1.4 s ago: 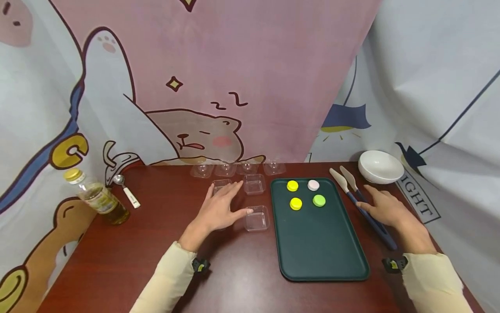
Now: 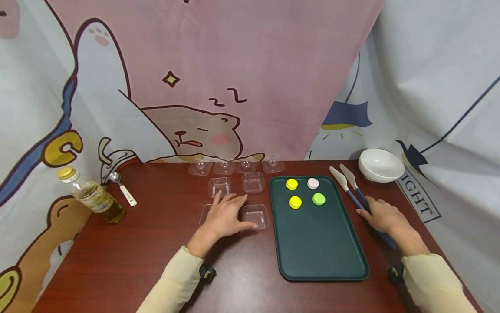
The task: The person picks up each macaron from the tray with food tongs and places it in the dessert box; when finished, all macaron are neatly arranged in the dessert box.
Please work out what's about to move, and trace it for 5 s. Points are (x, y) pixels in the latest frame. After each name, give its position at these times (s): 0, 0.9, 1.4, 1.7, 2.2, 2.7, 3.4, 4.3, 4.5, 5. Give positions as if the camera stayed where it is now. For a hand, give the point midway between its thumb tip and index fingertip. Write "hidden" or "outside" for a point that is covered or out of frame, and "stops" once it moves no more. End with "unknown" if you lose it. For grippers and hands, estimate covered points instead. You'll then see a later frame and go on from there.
blue and cream food tongs: (359, 201) (360, 201) (361, 196) (362, 196) (364, 196) (364, 196) (356, 198) (347, 206) stops
right hand: (370, 208) (370, 206) (372, 200) (371, 199) (374, 202) (372, 202) (366, 203) (360, 212) stops

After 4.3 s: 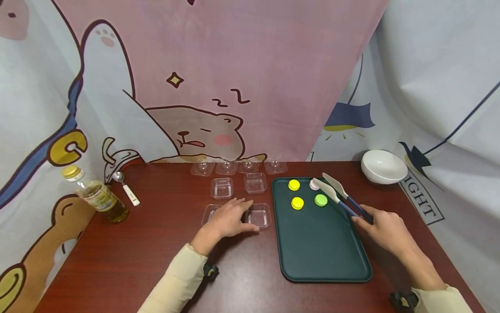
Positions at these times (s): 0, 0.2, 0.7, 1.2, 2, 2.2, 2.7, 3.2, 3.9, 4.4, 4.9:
blue and cream food tongs: (349, 207) (348, 208) (347, 208) (347, 208) (343, 206) (338, 207) (326, 208) (309, 214) (296, 225) stops
pink macaron: (314, 185) (314, 185) (314, 185) (315, 184) (310, 182) (305, 183) (290, 185) (272, 193) (257, 207) (260, 209) (261, 210)
right hand: (362, 213) (361, 215) (360, 216) (359, 214) (357, 212) (352, 213) (341, 215) (324, 222) (311, 231) stops

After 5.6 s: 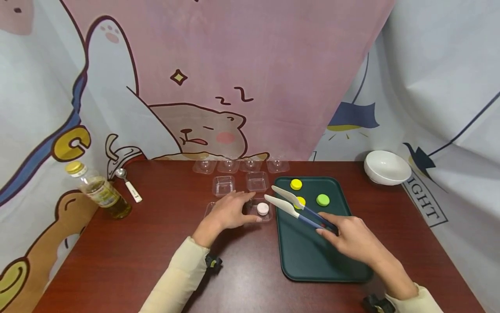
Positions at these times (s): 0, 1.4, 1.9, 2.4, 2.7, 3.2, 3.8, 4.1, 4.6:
blue and cream food tongs: (307, 216) (330, 203) (329, 204) (327, 204) (327, 205) (327, 202) (313, 198) (307, 199) (297, 196)
yellow macaron: (296, 184) (296, 184) (296, 184) (296, 183) (297, 183) (296, 179) (282, 178) (275, 179) (264, 178)
left hand: (263, 206) (259, 181) stops
right hand: (323, 224) (346, 210) (345, 211) (343, 212) (343, 212) (343, 210) (329, 206) (322, 205) (311, 201)

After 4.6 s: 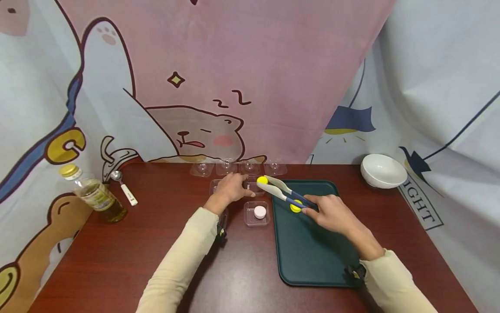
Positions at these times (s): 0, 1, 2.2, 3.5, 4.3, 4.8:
blue and cream food tongs: (295, 199) (287, 199) (308, 200) (331, 222) stops
left hand: (257, 185) (257, 185) (254, 184) (221, 187) unknown
right hand: (308, 204) (300, 203) (324, 207) (348, 229) stops

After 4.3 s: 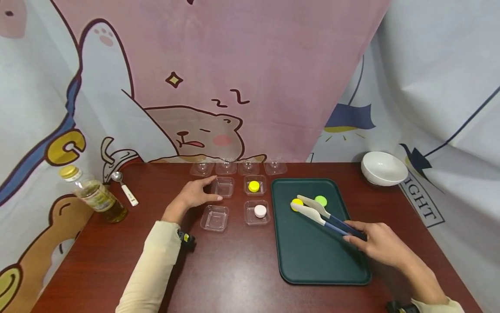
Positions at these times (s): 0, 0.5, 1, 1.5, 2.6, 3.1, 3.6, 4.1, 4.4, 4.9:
blue and cream food tongs: (333, 223) (332, 224) (332, 225) (331, 220) (301, 194) (275, 189) (260, 187) (255, 192) stops
yellow macaron: (297, 204) (297, 204) (296, 203) (296, 198) (266, 175) (242, 172) (226, 176) (223, 183) stops
right hand: (349, 231) (348, 231) (348, 231) (347, 226) (315, 200) (288, 193) (270, 190) (266, 194) stops

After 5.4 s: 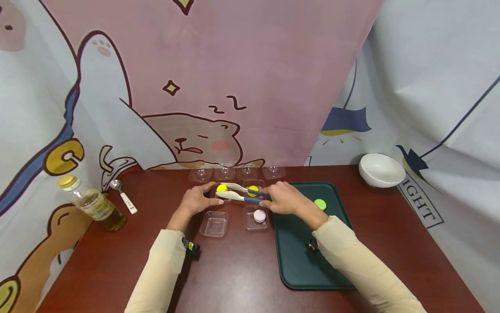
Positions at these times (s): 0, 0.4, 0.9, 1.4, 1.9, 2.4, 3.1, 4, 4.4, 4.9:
blue and cream food tongs: (254, 197) (254, 196) (254, 197) (261, 194) (292, 191) (330, 198) (352, 217) (355, 226) stops
clear square dessert box: (214, 223) (214, 223) (214, 223) (214, 223) (214, 223) (214, 223) (213, 224) (221, 216) stops
left hand: (223, 191) (223, 191) (223, 191) (223, 191) (220, 187) (211, 205) (216, 223) (224, 215) stops
right hand: (264, 200) (264, 200) (264, 201) (271, 198) (305, 194) (346, 203) (367, 224) (370, 234) stops

